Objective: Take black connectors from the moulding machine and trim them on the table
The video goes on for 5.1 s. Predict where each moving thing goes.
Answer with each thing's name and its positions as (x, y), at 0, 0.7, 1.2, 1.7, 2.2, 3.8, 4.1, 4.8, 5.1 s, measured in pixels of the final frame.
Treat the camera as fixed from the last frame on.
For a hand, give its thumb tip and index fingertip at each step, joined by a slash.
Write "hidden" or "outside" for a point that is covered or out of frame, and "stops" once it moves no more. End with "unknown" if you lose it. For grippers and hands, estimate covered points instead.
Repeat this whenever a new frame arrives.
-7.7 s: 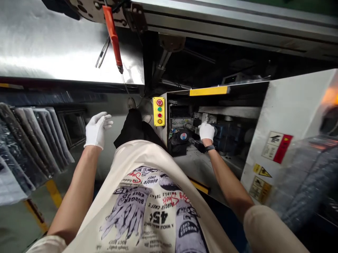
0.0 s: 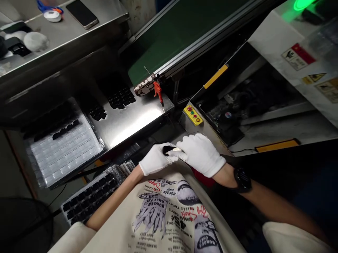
black connector: (167, 150) (166, 148) (159, 146) (156, 140) (162, 140) (114, 112) hidden hidden hidden
white-handled trimming knife: (175, 150) (173, 147) (166, 144) (163, 139) (179, 136) (147, 109) stops
black connector: hidden hidden hidden hidden hidden hidden hidden (99, 116) (108, 116)
left hand: (178, 158)/(179, 153) (177, 159)/(178, 148) (167, 154)/(172, 147) (168, 150)/(167, 143) (160, 137)/(169, 138) (115, 114)/(113, 110) unknown
right hand: (169, 152)/(184, 151) (169, 149)/(181, 146) (163, 146)/(177, 143) (158, 139)/(172, 139) (176, 136)/(186, 138) unknown

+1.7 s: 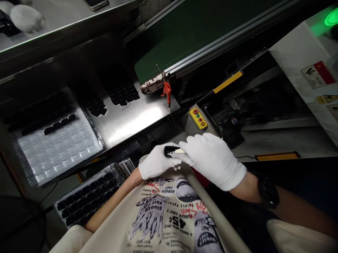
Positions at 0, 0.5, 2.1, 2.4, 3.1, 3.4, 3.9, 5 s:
black connector: (171, 151) (177, 152) (115, 108) hidden hidden hidden hidden hidden
white-handled trimming knife: (178, 151) (195, 147) (151, 108) stops
black connector: hidden hidden hidden hidden (101, 115) (104, 118) (93, 115) (99, 123)
black connector: hidden hidden hidden hidden (99, 112) (110, 114) (111, 107) (116, 116)
left hand: (186, 165)/(182, 155) (177, 150)/(183, 149) (116, 110)/(113, 105) unknown
right hand: (175, 152)/(189, 152) (193, 148)/(201, 150) unknown

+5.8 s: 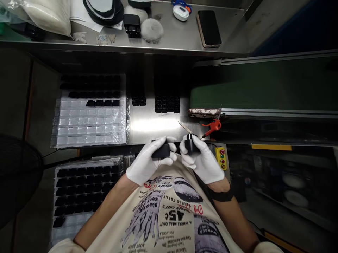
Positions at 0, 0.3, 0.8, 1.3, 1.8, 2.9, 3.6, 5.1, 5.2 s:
black connector: (161, 150) (159, 149) (161, 151) (164, 154) (169, 154) (164, 145) stops
black connector: (191, 144) (188, 146) (189, 151) (191, 156) (191, 158) (193, 149) (198, 143) (197, 151) (196, 149)
left hand: (167, 137)/(175, 141) (155, 131)/(171, 143) (158, 135)/(174, 144) (160, 136)/(176, 144) (165, 142)/(179, 144) (162, 135)/(173, 136) (162, 130)/(180, 135) (166, 133)/(179, 140) (166, 131)/(179, 138)
right hand: (191, 135)/(184, 145) (188, 136)/(177, 138) (196, 135)/(176, 144) (182, 148)/(183, 149) (201, 132)/(186, 150) (194, 141)/(184, 136) (194, 141)/(191, 135) (195, 134)/(189, 147) (194, 133)/(188, 145)

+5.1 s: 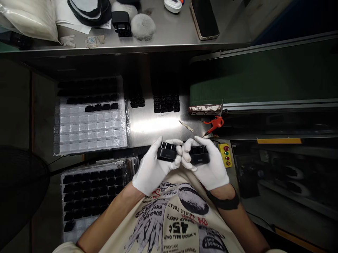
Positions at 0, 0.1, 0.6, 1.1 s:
black connector: (199, 155) (197, 152) (192, 155) (187, 154)
right hand: (195, 136)/(190, 151) (195, 135)/(189, 148) (192, 132)/(184, 149) (196, 139)/(182, 148)

